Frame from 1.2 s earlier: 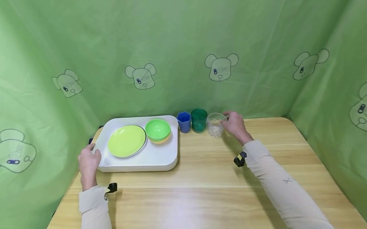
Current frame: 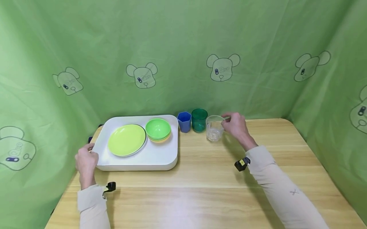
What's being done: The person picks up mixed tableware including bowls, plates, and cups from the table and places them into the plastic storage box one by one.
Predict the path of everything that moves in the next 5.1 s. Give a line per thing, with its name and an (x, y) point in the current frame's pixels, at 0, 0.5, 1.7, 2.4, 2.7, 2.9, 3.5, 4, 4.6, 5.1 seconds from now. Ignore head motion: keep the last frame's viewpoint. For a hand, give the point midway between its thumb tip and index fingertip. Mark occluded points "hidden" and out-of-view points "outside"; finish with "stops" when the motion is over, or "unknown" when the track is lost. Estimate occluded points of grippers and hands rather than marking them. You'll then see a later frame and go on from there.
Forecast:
white plastic storage box: (136, 143) (137, 143) (141, 142) stops
clear cup: (215, 128) (211, 128) (203, 131) (200, 132) (198, 133) (197, 133) (193, 133) (190, 132) (185, 133) (178, 135)
left hand: (103, 149) (103, 149) (109, 147) (111, 146) (114, 142) (117, 139) (139, 131) (161, 126) (183, 128) (180, 127)
right hand: (231, 120) (227, 119) (220, 121) (216, 123) (215, 123) (213, 124) (209, 123) (206, 122) (202, 123) (196, 125)

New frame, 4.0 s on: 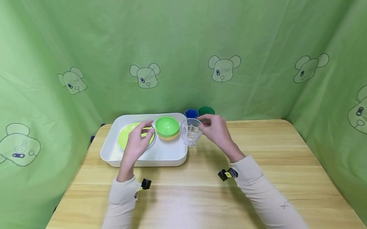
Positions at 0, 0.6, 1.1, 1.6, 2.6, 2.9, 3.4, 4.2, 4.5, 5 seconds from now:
clear cup: (192, 132) (187, 133) (181, 134) (174, 135) (170, 144) stops
left hand: (163, 125) (185, 127) (182, 126) (176, 128) (172, 135) stops
right hand: (207, 122) (203, 123) (197, 124) (191, 126) (211, 114) (216, 111) (219, 109) (222, 112) (222, 112) (222, 109)

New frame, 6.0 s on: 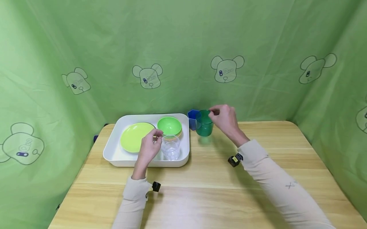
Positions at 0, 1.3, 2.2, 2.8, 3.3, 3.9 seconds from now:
translucent green cup: (205, 123) (191, 126) (182, 127) (173, 131) (172, 133) (167, 137)
left hand: (171, 136) (179, 124) (185, 121) (175, 123) (171, 124) (169, 127)
right hand: (219, 112) (207, 115) (199, 117) (188, 121) (188, 119) (201, 112)

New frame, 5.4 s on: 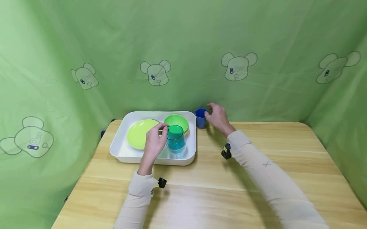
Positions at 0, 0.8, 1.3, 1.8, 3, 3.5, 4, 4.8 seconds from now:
blue hexagonal cup: (201, 118) (203, 118) (203, 120) (206, 120) (203, 126) (190, 133) (184, 128) (177, 126)
left hand: (177, 127) (173, 125) (171, 125) (171, 124) (176, 119) (186, 114) (189, 111) (180, 114)
right hand: (215, 109) (220, 115) (221, 115) (224, 112) (216, 103) (208, 105) (200, 105) (190, 111)

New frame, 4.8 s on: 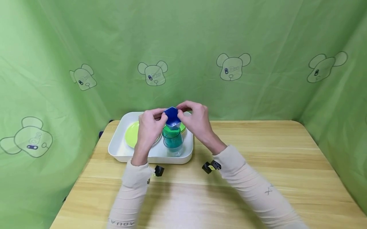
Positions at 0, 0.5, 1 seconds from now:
blue hexagonal cup: (172, 118) (169, 121) (171, 128)
left hand: (176, 112) (171, 114) (173, 120)
right hand: (187, 110) (189, 111) (206, 117)

